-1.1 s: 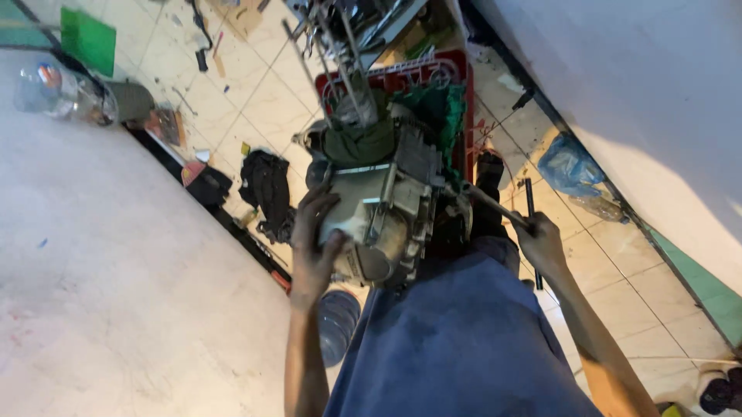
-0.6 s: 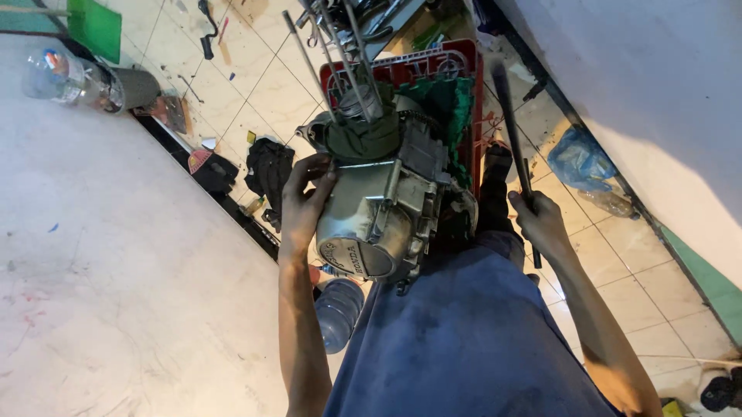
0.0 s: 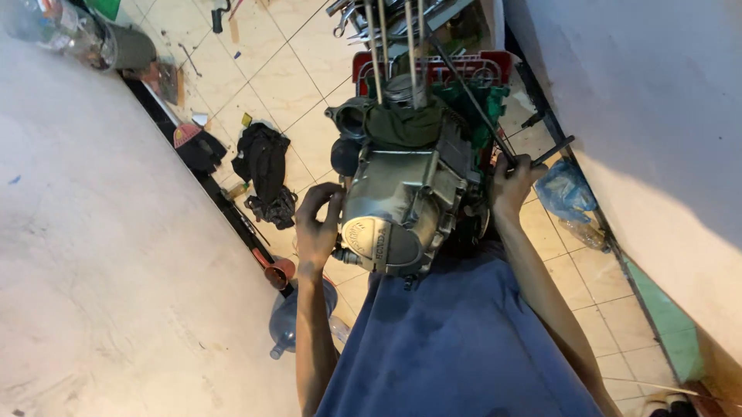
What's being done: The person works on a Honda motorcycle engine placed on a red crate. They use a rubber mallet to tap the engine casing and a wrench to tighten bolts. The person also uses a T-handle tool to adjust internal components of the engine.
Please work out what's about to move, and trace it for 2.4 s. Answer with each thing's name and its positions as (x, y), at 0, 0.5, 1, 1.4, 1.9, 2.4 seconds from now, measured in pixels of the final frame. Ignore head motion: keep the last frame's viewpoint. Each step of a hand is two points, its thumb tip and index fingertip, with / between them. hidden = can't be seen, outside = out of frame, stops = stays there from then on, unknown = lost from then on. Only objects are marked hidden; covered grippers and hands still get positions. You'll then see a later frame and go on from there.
black T-handle wrench: (492, 130) (502, 143) stops
left hand: (336, 194)/(339, 188) (337, 243)/(357, 229) (328, 245)/(343, 230) (346, 231)/(353, 234) (335, 226)/(343, 224) (336, 225)/(343, 229)
right hand: (503, 156)/(513, 162) (507, 159)/(519, 145) (499, 161)/(512, 146) (498, 164)/(518, 136) (501, 164)/(530, 135) (509, 158)/(538, 137)

